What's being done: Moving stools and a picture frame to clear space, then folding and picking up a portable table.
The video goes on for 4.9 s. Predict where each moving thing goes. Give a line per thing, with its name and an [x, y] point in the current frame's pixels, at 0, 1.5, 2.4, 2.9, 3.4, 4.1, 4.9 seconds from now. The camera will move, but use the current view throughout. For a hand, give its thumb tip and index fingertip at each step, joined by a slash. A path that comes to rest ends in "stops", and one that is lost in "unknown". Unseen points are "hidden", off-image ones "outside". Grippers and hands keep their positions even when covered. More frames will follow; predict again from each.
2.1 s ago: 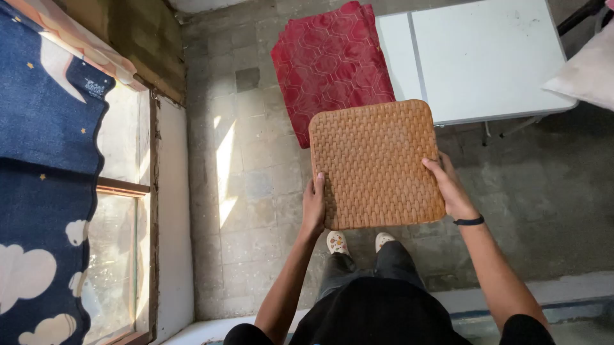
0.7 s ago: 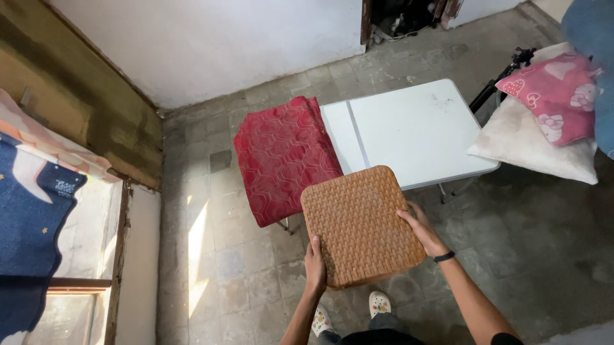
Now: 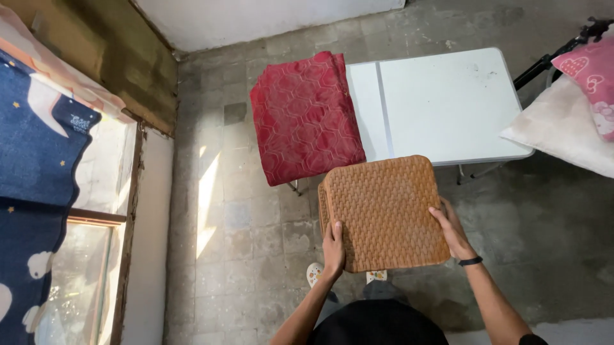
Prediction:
brown plastic stool: [384, 214] [397, 238] [374, 231] [372, 234] [385, 259] stops
left hand: [338, 223]/[340, 223] [362, 244]/[356, 242] [342, 232]/[343, 234] [339, 232]/[332, 233] [330, 258]/[326, 250] [270, 287]/[280, 266] [126, 323]/[154, 294]
right hand: [432, 207]/[433, 197] [448, 238]/[450, 228] [411, 221]/[413, 216] [404, 220]/[408, 216] [435, 238]/[439, 230] [443, 244]/[435, 237] [347, 277]/[343, 268]

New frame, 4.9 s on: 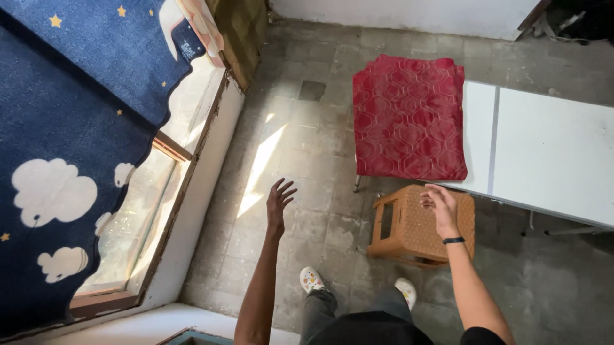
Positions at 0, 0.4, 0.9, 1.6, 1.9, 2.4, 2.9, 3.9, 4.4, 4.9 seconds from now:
left hand: [274, 188]/[283, 178] [237, 150]/[251, 142] [233, 72]/[249, 71] outside outside outside outside outside outside outside
right hand: [432, 191]/[427, 186] [397, 157]/[394, 151] [384, 114]/[382, 109] [345, 58]/[347, 55] [331, 48]/[335, 45] [356, 20]/[359, 17] [372, 0]/outside [366, 8]/[372, 7] [388, 10]/[396, 10] [385, 17]/[391, 21]

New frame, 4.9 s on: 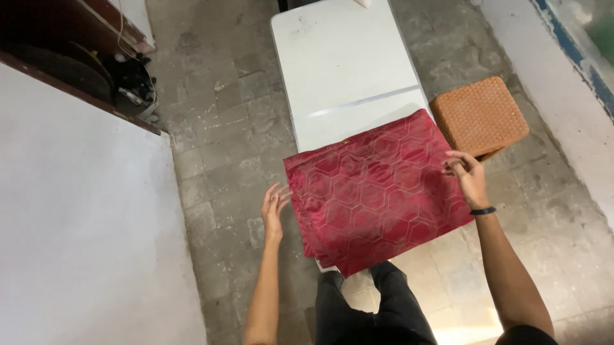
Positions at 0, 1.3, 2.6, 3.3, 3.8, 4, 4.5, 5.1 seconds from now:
left hand: [275, 193]/[278, 183] [80, 110]/[94, 100] outside outside outside outside outside outside
right hand: [452, 161]/[447, 153] [234, 58]/[227, 51] outside outside outside outside outside outside

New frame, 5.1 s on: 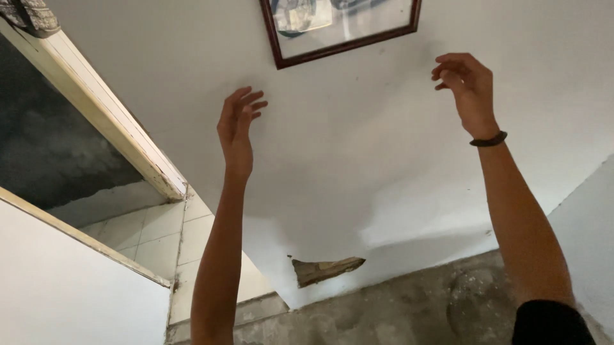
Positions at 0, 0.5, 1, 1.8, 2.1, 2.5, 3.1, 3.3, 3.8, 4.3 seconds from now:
framed motorcycle picture: [341, 21] [350, 33] [348, 31] [360, 35] [401, 55] [525, 141] outside outside outside outside
left hand: [248, 103]/[249, 87] [280, 42]/[274, 31] [289, 38]/[283, 28] [293, 37]/[288, 26] [337, 62]/[334, 47] [423, 141]/[430, 120] outside outside outside outside
right hand: [443, 73]/[438, 61] [420, 15]/[414, 9] [410, 11]/[405, 13] unknown

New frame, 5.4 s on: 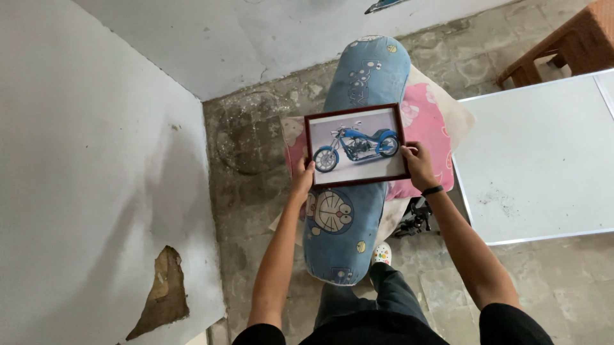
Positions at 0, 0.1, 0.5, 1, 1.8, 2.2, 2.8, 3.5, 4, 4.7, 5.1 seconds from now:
framed motorcycle picture: [357, 146] [356, 142] [361, 139] [343, 132] stops
left hand: [313, 160]/[309, 155] [312, 157]/[307, 154] [315, 151]/[315, 147] [305, 143]/[308, 145] [480, 182]/[482, 175] outside outside outside outside outside outside
right hand: [403, 146]/[402, 143] [403, 144]/[403, 142] [408, 144]/[405, 142] [416, 138]/[420, 135] outside/[613, 262] outside outside outside outside outside outside

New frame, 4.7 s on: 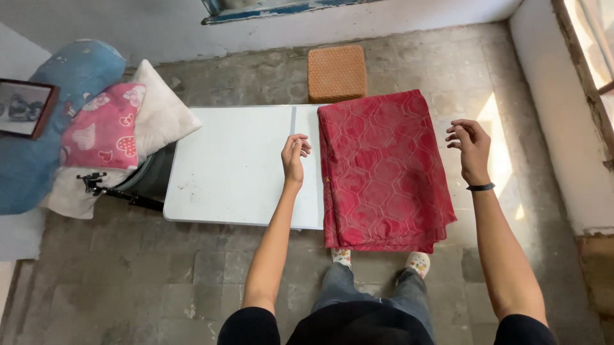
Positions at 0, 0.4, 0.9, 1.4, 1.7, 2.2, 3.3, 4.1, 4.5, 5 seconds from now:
left hand: [298, 139]/[307, 139] [355, 107]/[361, 107] [419, 82]/[422, 82] [434, 35]/[435, 34] [426, 2]/[427, 2] outside outside outside outside outside
right hand: [457, 126]/[452, 123] [509, 67]/[502, 66] [555, 22]/[547, 21] outside outside outside outside outside outside outside

